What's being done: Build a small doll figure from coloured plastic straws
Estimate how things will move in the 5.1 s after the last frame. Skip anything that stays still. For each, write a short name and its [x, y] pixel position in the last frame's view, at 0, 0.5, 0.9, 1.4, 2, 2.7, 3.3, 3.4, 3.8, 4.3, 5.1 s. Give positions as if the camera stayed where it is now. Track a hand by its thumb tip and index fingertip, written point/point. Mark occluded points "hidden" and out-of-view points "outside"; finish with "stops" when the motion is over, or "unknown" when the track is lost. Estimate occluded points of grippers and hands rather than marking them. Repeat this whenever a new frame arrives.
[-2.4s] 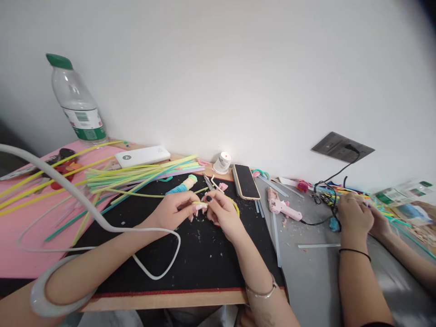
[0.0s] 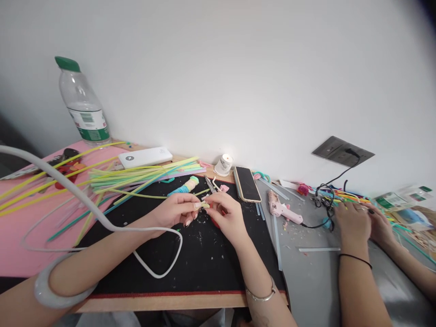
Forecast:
small yellow-green straw piece: [204, 205] [203, 217] [204, 211] [205, 211] [205, 221] [204, 216] [203, 202] [202, 201] [201, 202] [195, 193] [186, 185]
left hand: [203, 205]/[199, 210] [209, 219]/[198, 224] [207, 204]/[204, 217] [210, 211]/[203, 218] [205, 220]/[205, 225] [206, 218]/[204, 223] [203, 202]/[199, 207] [203, 201]/[199, 207] [205, 200]/[199, 211] [198, 191]/[197, 200] [189, 182]/[186, 191]
right hand: [207, 208]/[204, 203] [207, 209]/[212, 218] [212, 203]/[215, 213] [212, 204]/[215, 212] [206, 217]/[217, 219] [206, 208]/[215, 218] [212, 202]/[208, 198] [211, 205]/[206, 201] [211, 206]/[205, 202] [219, 204]/[221, 198] [216, 202]/[224, 206]

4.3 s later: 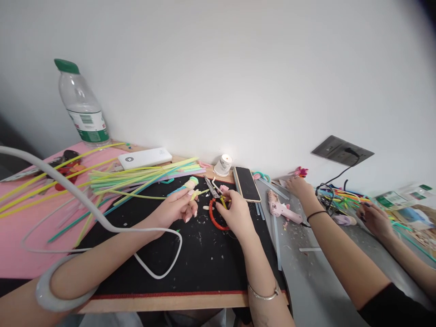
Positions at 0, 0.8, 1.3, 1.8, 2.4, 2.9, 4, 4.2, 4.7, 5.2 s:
small yellow-green straw piece: [195, 193] [185, 185] [183, 184] [183, 186] [184, 186] [194, 191] [204, 207] [202, 206] [213, 206] [209, 201]
scissors with red and yellow handles: [217, 196] [219, 194] [207, 199] [203, 201] [204, 201] [219, 196] stops
small cream piece with green tip: [206, 208] [208, 212] [207, 248] stops
left hand: [198, 191]/[196, 200] [188, 182]/[185, 191] [185, 182]/[181, 192] [186, 183]/[183, 191] [185, 182]/[182, 191] [196, 191]/[195, 197] [206, 204]/[202, 212] [203, 207]/[199, 213] [190, 198]/[190, 183] [184, 183]/[185, 173]
right hand: [219, 204]/[221, 198] [215, 202]/[223, 206] [204, 208]/[212, 199] [201, 210]/[210, 207] [205, 208]/[211, 212] [220, 205]/[222, 200] [211, 204]/[214, 216] [209, 203]/[210, 213] [217, 202]/[221, 210] [208, 205]/[214, 202]

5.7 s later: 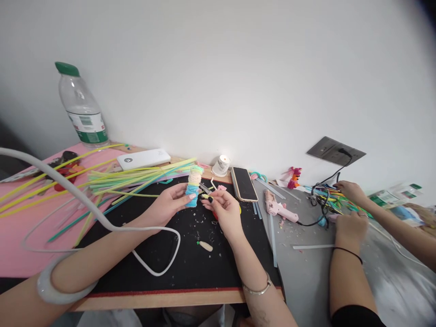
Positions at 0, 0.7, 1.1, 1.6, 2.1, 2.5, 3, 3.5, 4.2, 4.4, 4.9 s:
blue, cream and green doll body: [193, 187] [196, 195] [196, 196] [196, 194] [198, 195] [191, 189] [191, 188] [192, 190] [196, 195] stops
left hand: [196, 194]/[198, 186] [201, 205]/[194, 199] [200, 205]/[196, 199] [200, 202]/[198, 196] [201, 207]/[197, 200] [198, 197]/[190, 192] [198, 197]/[191, 193] [199, 200]/[193, 194] [202, 207]/[202, 195] [202, 207]/[203, 195] [202, 208]/[205, 196]
right hand: [209, 197]/[211, 196] [208, 202]/[207, 199] [207, 201]/[206, 199] [215, 195]/[216, 197] [206, 204]/[203, 203] [214, 197]/[207, 194] [213, 197]/[209, 201] [210, 198]/[210, 197] [209, 199]/[210, 195] [208, 199]/[209, 197] [220, 192]/[213, 196]

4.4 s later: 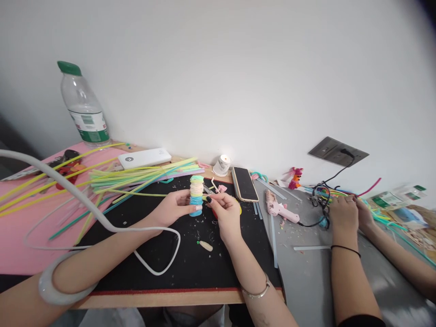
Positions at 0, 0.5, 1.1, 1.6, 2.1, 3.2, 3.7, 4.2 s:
small yellow-green straw piece: [205, 197] [206, 199] [205, 201] [204, 201] [203, 198] [203, 212] stops
blue, cream and green doll body: [196, 195] [196, 196] [196, 198] [194, 196] [194, 196] [192, 187] stops
pink hot glue gun: [279, 209] [279, 209] [279, 209] [279, 209] [279, 209] [274, 203] [280, 199] [289, 195]
left hand: [203, 207]/[204, 195] [202, 208]/[206, 196] [203, 211]/[205, 200] [201, 206]/[203, 198] [202, 207]/[203, 198] [193, 190]/[197, 188] stops
right hand: [209, 199]/[209, 197] [220, 192]/[213, 196] [210, 199]/[209, 204] [217, 197]/[216, 201] [206, 202]/[204, 202] [275, 204]/[272, 193] unknown

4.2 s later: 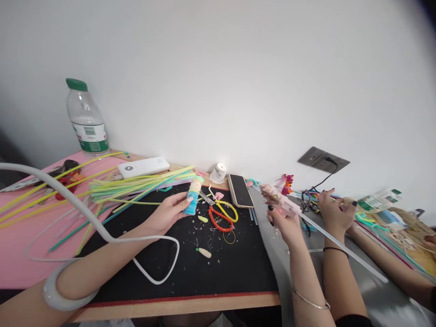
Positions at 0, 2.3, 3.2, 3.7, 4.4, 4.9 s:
small yellow-green straw piece: [203, 219] [203, 219] [202, 218] [209, 208] [206, 204] [205, 206]
pink hot glue gun: [281, 201] hidden [276, 219] stops
left hand: [194, 199]/[197, 194] [192, 201]/[194, 198] [187, 195]/[188, 191] [192, 198]/[188, 189] [200, 210]/[195, 195] [200, 212]/[195, 198]

